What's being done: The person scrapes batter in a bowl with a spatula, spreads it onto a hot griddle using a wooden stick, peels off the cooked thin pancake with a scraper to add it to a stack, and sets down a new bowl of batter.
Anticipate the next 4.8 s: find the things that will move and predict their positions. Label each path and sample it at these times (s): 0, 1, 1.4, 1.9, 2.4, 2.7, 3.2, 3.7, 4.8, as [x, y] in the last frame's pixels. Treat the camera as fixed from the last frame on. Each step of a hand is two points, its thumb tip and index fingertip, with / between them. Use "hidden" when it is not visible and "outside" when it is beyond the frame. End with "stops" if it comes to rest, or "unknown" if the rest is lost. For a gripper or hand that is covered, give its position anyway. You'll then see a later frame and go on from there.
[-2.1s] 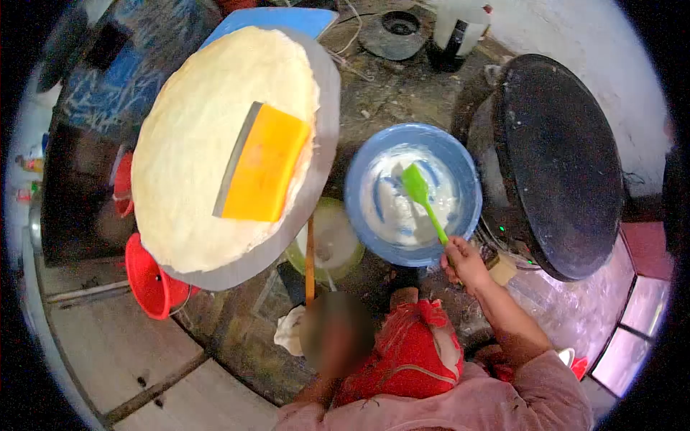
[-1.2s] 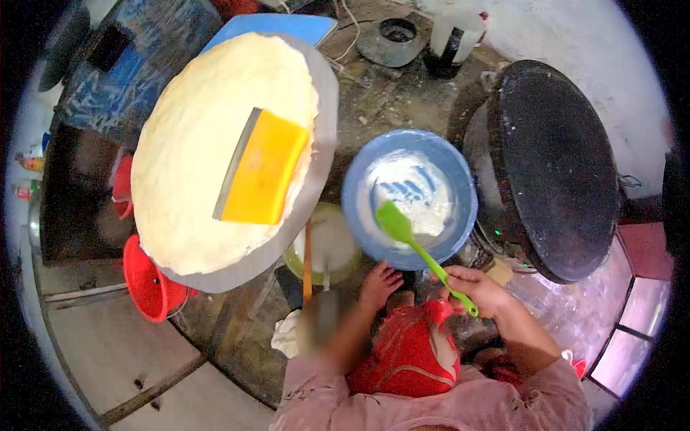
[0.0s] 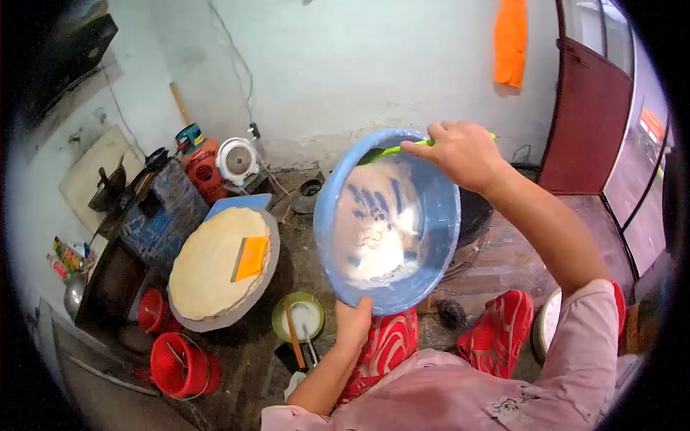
blue plastic basin: [387, 221] [386, 235] [379, 238] [381, 239] [387, 235] [372, 229] [388, 227] [377, 230] [377, 235]
green spatula: [401, 149] [428, 258] [432, 255] [427, 227] [392, 256] [407, 218] [372, 273] [369, 278] [392, 291]
left hand: [367, 296]/[360, 278] [371, 312]/[364, 300] [369, 316]/[356, 305] [365, 320]/[355, 304] [360, 315]/[349, 299] [361, 309]/[345, 289] [369, 303]/[353, 281] [363, 309]/[354, 294] [363, 318]/[346, 300]
right hand: [440, 151]/[411, 145] [458, 278]/[447, 267] [468, 281]/[452, 263] [442, 256]/[439, 247] [413, 250]/[401, 249] [446, 231]/[441, 230] [369, 274]/[372, 266] [400, 314]/[384, 286] [427, 329]/[415, 305]

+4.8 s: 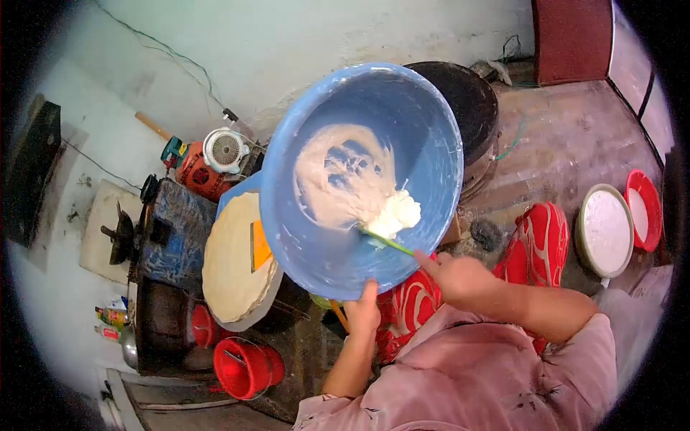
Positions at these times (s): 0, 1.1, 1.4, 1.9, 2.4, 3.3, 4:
green spatula: [394, 245] [376, 201] [395, 126] [393, 190] [399, 201] [403, 138] [420, 158]
right hand: [446, 282]/[426, 254] [406, 197]/[406, 192] [456, 132]/[434, 119] [439, 185]/[430, 180] [431, 198]/[422, 194] [443, 139]/[445, 136] [458, 157]/[453, 151]

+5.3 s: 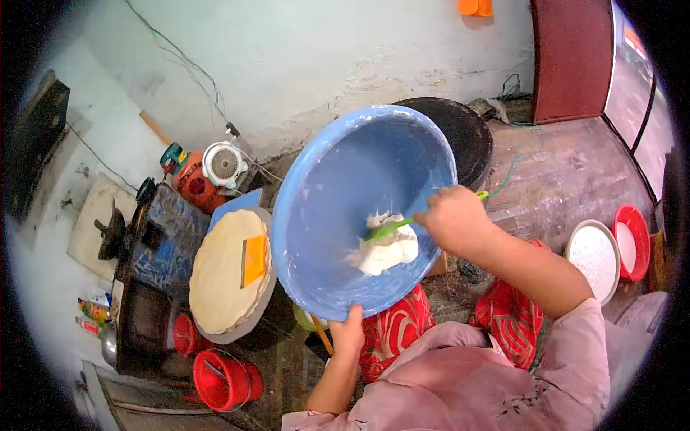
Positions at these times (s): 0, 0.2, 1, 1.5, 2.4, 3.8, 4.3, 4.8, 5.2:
blue plastic basin: [364, 212] [361, 210] [304, 189] [307, 199] [307, 199] [324, 235] stops
green spatula: [401, 223] [399, 220] [374, 219] [381, 221] [347, 232] [311, 294] [329, 300] stops
long flat wooden stick: [321, 333] [321, 333] [321, 333] [321, 333] [321, 333] [314, 270] [345, 250] [359, 240] [371, 229]
metal ladle: hidden hidden hidden hidden hidden [312, 310] [323, 323] [306, 287] [327, 251]
left hand: [359, 304]/[340, 289] [357, 304]/[338, 289] [312, 238]/[301, 232] [306, 230]/[311, 228] [305, 225]/[310, 221] [334, 285]/[334, 282] [327, 321]/[333, 323] [318, 299]/[322, 302] [333, 257]/[341, 257]
right hand: [436, 226]/[424, 219] [434, 222]/[421, 214] [409, 249]/[396, 235] [408, 239]/[400, 234] [369, 240]/[365, 236] [341, 282]/[341, 283] [408, 253]/[407, 257] [418, 259]/[416, 258] [421, 251]/[421, 247]

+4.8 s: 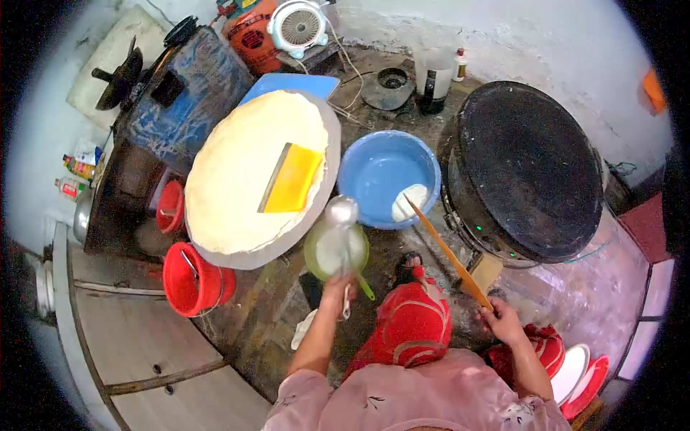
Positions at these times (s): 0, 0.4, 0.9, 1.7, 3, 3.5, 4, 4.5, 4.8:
long flat wooden stick: [450, 254] [467, 247] [480, 257] [484, 256] [488, 257] [488, 259] [488, 258] [484, 247] [493, 231]
metal ladle: [345, 253] [386, 209] [423, 237] [416, 235] [421, 232] [422, 232] [425, 244] stops
left hand: [350, 272]/[353, 276] [386, 217]/[395, 220] [418, 246]/[421, 251] [403, 255]/[398, 257] [410, 250]/[404, 251] [414, 248]/[407, 249] [417, 252]/[416, 262] [409, 255]/[414, 262] [400, 261]/[411, 265]
right hand: [485, 311]/[482, 305] [493, 304]/[493, 296] [502, 309]/[503, 296] [506, 310]/[505, 296] [509, 311]/[508, 295] [510, 311]/[507, 295] [506, 310]/[506, 294] [510, 302]/[509, 293] [511, 303]/[512, 300]

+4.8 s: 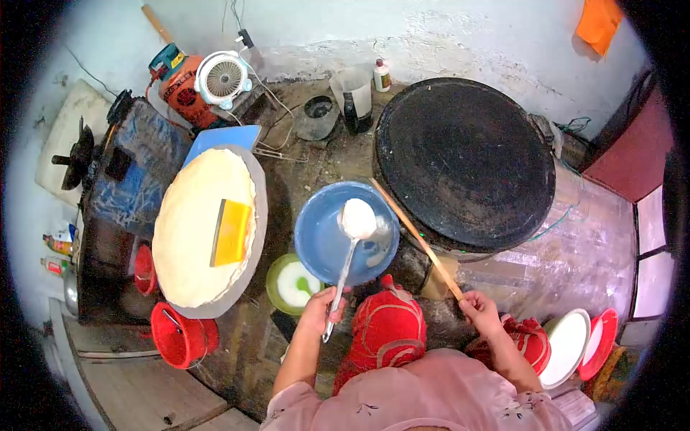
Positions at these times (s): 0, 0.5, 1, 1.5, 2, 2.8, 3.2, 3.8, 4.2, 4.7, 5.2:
long flat wooden stick: [419, 240] [429, 250] [441, 248] [456, 230] [475, 183] [458, 160] [462, 152] [440, 130] [423, 148] [455, 124] [436, 137]
metal ladle: [346, 266] [360, 270] [331, 269] [326, 234] [388, 149] [395, 144] [394, 141] [360, 185] [346, 233] stops
left hand: [334, 288]/[347, 289] [359, 274]/[360, 278] [320, 287]/[332, 283] [314, 253]/[330, 249] [383, 152]/[391, 158] [402, 170]/[398, 158] [396, 154]/[395, 143] [349, 215]/[364, 203] [336, 256]/[348, 245] [341, 255]/[353, 245] [340, 254]/[353, 244]
right hand: [460, 303]/[462, 300] [468, 309]/[468, 304] [489, 306]/[490, 289] [502, 286]/[504, 269] [515, 237]/[515, 216] [494, 200]/[490, 184] [505, 200]/[501, 182] [469, 172]/[465, 154] [463, 186]/[456, 169] [482, 160]/[479, 146] [468, 177]/[463, 166]

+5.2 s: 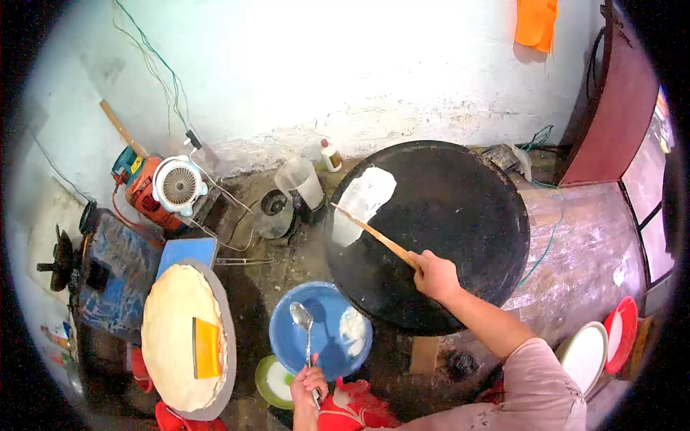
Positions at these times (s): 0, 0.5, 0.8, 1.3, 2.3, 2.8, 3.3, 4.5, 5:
long flat wooden stick: [377, 235] [409, 185] [429, 189] [407, 215] [451, 197] [477, 196] [491, 175] [446, 220] [433, 230]
metal ladle: [308, 347] [311, 348] [311, 347] [307, 348] [305, 349] [288, 351] [316, 351] [317, 353] [313, 361]
left hand: [304, 366]/[316, 356] [305, 367]/[316, 358] [305, 367]/[316, 358] [302, 366]/[313, 357] [303, 365]/[304, 372] [288, 372]/[289, 374] [312, 378]/[319, 384] [314, 378]/[322, 366] [310, 384]/[320, 373]
right hand: [420, 269]/[413, 257] [432, 233]/[426, 216] [456, 235]/[449, 217] [436, 259]/[434, 236] [455, 250]/[464, 224] [507, 245]/[503, 231] [510, 200]/[507, 194] [479, 238]/[475, 233] [460, 253]/[458, 246]

